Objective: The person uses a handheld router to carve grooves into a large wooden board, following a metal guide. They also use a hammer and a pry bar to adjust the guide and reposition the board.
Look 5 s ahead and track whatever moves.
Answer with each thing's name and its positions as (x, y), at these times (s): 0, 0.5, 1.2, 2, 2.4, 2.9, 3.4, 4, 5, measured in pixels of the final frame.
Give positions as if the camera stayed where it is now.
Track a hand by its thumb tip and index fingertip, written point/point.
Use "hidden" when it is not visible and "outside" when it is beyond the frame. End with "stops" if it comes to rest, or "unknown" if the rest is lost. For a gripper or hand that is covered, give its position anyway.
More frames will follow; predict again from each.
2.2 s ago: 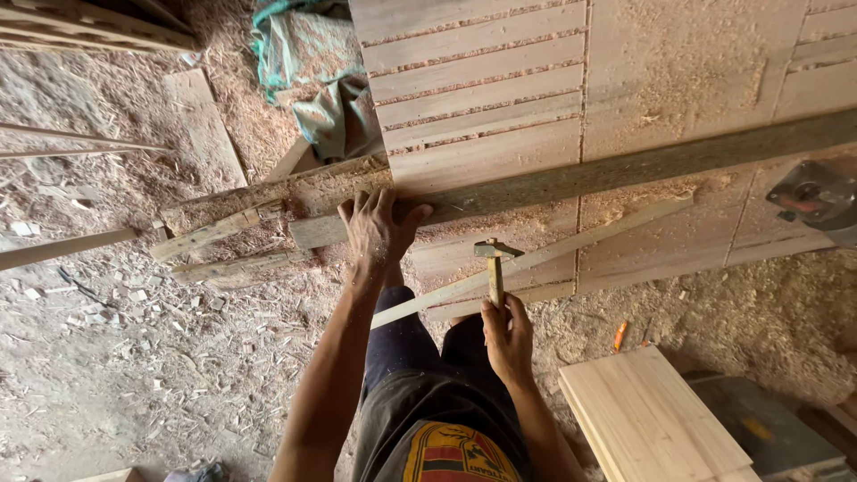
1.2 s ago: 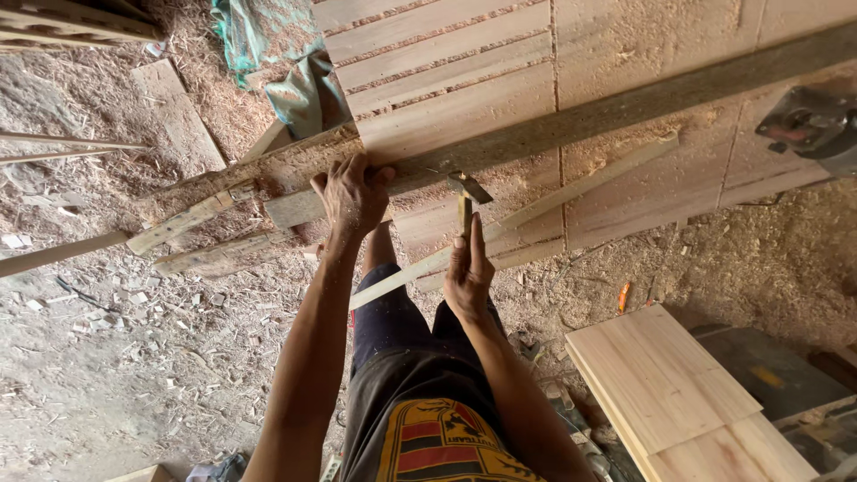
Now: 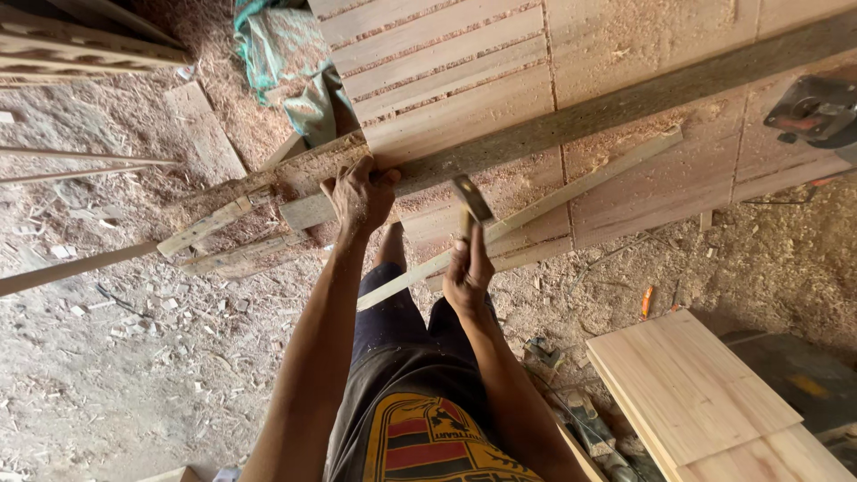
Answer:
hammer with wooden handle: (467, 220) (450, 199) (463, 200) (665, 356) (726, 342) outside outside outside outside
left hand: (395, 171)/(382, 176) (394, 172)/(381, 179) (393, 173)/(384, 176) (460, 193)/(435, 179) (740, 313)/(710, 309) outside outside outside outside
right hand: (460, 244)/(473, 225) (448, 231)/(462, 206) (459, 231)/(476, 205) (649, 354)/(637, 366) (713, 344)/(702, 350) (854, 289)/(850, 305) outside outside outside

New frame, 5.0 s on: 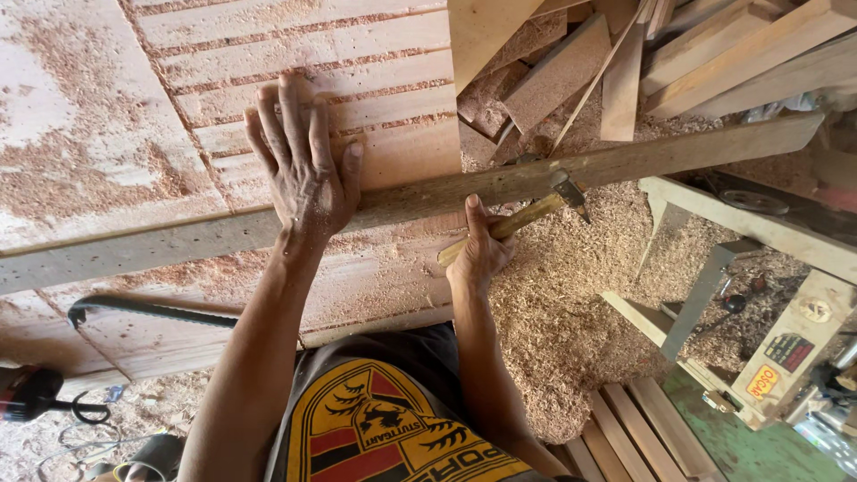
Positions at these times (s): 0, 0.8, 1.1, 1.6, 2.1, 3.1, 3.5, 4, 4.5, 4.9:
hammer with wooden handle: (532, 213) (528, 207) (518, 228) (470, 222) (450, 229) (423, 264) (413, 258) (418, 243) (266, 313) (236, 396)
dark blue pry bar: (161, 309) (161, 309) (161, 309) (161, 309) (161, 309) (161, 309) (161, 309) (161, 309) (161, 309) (196, 303)
left hand: (351, 141)/(312, 95) (348, 143)/(315, 100) (349, 141)/(314, 100) (348, 140)/(314, 91) (347, 140)/(316, 90) (346, 140)/(319, 91) (349, 137)/(313, 84) (253, 187)/(258, 160) outside (132, 291)/(101, 271)
right hand: (476, 204)/(483, 232) (474, 202)/(485, 204) (490, 243)/(488, 239) (461, 252)/(471, 253) (436, 266)/(433, 262) (411, 283)/(417, 285) (408, 280)/(414, 282) (411, 269)/(420, 275) (248, 337)/(263, 343) (215, 410)/(226, 416)

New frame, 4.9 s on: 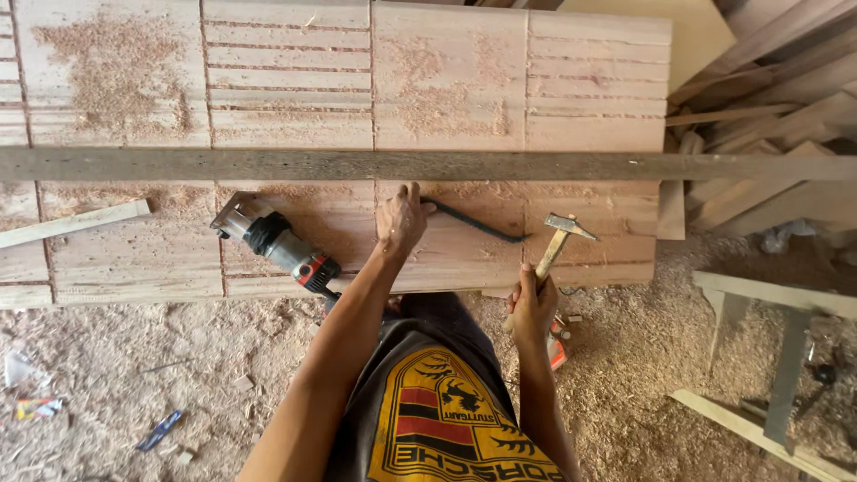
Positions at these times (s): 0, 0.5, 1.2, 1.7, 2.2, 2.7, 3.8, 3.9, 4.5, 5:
hammer with wooden handle: (554, 249) (526, 343) (442, 261) (363, 199) (351, 187) (345, 197) (338, 186) (338, 168) (352, 232) (362, 232)
dark blue pry bar: (471, 222) (545, 209) stops
corded handheld router with orange band: (281, 245) (281, 245) (280, 243) (216, 241) (224, 249) (224, 249) (224, 249) (224, 249) (224, 249) (214, 237)
left hand: (435, 203)/(415, 188) (492, 257)/(486, 245) (287, 233)/(255, 239) (229, 254)/(211, 255) (270, 196)/(273, 156) (254, 196)/(275, 160) (262, 208)/(280, 161) (270, 208)/(283, 164) (248, 172)/(253, 147) (157, 142)/(173, 133)
right hand: (526, 267)/(523, 282) (509, 366)/(504, 375) (412, 292)/(414, 300) (333, 226)/(348, 213) (327, 215)/(349, 194) (329, 215)/(343, 196) (316, 204)/(334, 181) (319, 201)/(336, 178) (351, 256)/(369, 245) (206, 270)/(233, 235)

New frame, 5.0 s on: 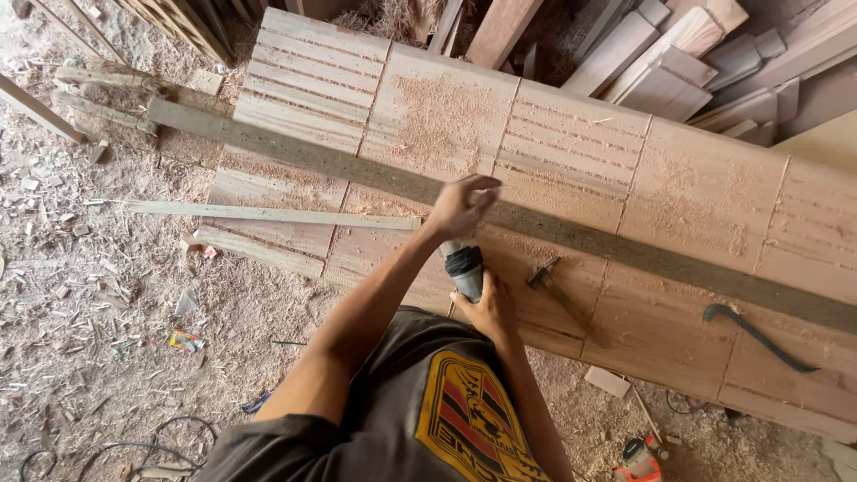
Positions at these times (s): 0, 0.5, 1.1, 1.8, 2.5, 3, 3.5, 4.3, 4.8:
corded handheld router with orange band: (466, 272) (463, 269) (497, 283) (572, 318) (417, 172) (404, 177) (408, 169) (386, 144) (362, 118)
left hand: (491, 196)/(495, 189) (400, 326)/(403, 320) (526, 332)/(499, 288) (542, 319)/(603, 328) (388, 186)/(450, 192) (247, 270)/(267, 294) (398, 218)/(358, 187) (393, 162)/(387, 129) (285, 147)/(257, 152)
right hand: (454, 298)/(479, 274) (451, 293)/(478, 270) (502, 316)/(502, 291) (584, 304)/(586, 256) (412, 172)/(431, 144) (398, 174)/(398, 138) (390, 186)/(384, 149) (380, 171)/(376, 120) (350, 148)/(340, 111)

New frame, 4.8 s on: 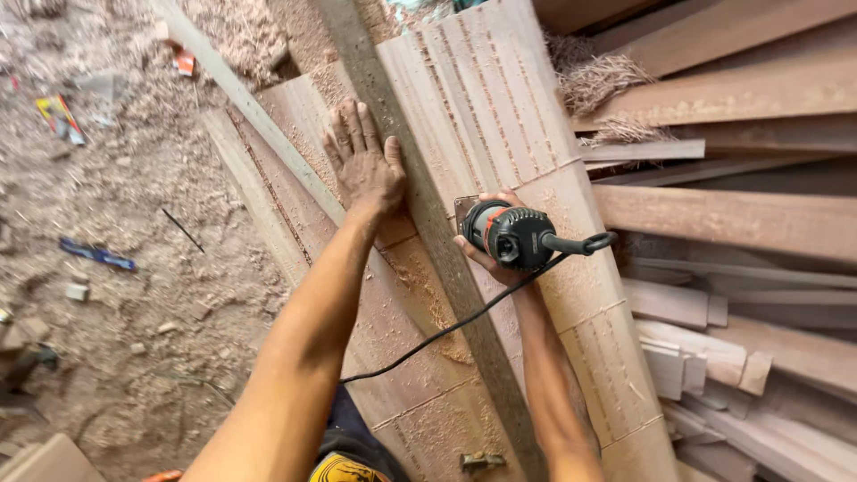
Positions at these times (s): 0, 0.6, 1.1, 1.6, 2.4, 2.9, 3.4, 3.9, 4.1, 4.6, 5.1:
corded handheld router with orange band: (501, 230) (487, 218) (493, 218) (498, 210) (497, 196) (490, 183) (487, 153) (468, 111) (458, 93) (444, 62) (432, 35)
right hand: (459, 240)/(489, 200) (443, 237)/(462, 183) (446, 230)/(472, 187) (449, 226)/(475, 180) (444, 212)/(469, 163) (439, 199)/(463, 147) (435, 176)/(444, 132) (418, 141)/(431, 102) (410, 124)/(425, 81) (401, 98)/(412, 57) (393, 72)/(402, 37)

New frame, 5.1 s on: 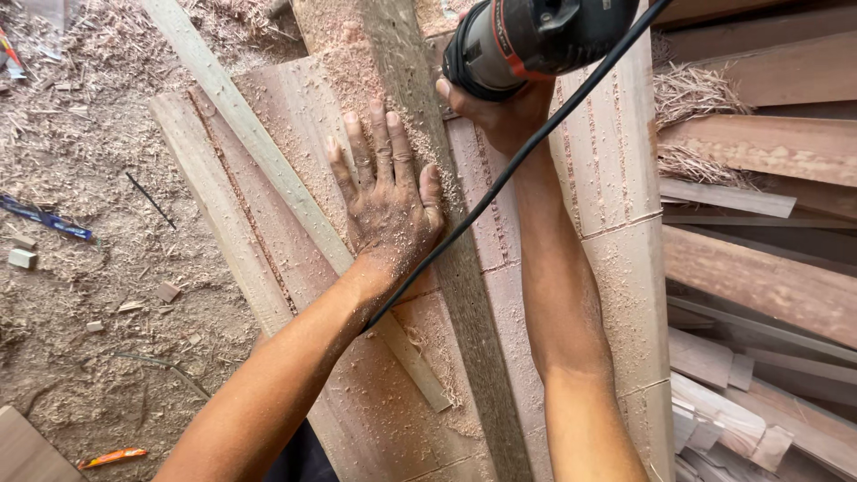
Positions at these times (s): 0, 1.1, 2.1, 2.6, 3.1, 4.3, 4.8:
corded handheld router with orange band: (512, 37) outside outside outside outside outside outside
left hand: (430, 166)/(389, 116) (423, 168)/(385, 122) (405, 188)/(387, 135) outside/(475, 451) (520, 481)/(485, 428) unknown
right hand: (442, 83)/(467, 33) (416, 20)/outside outside outside outside outside outside

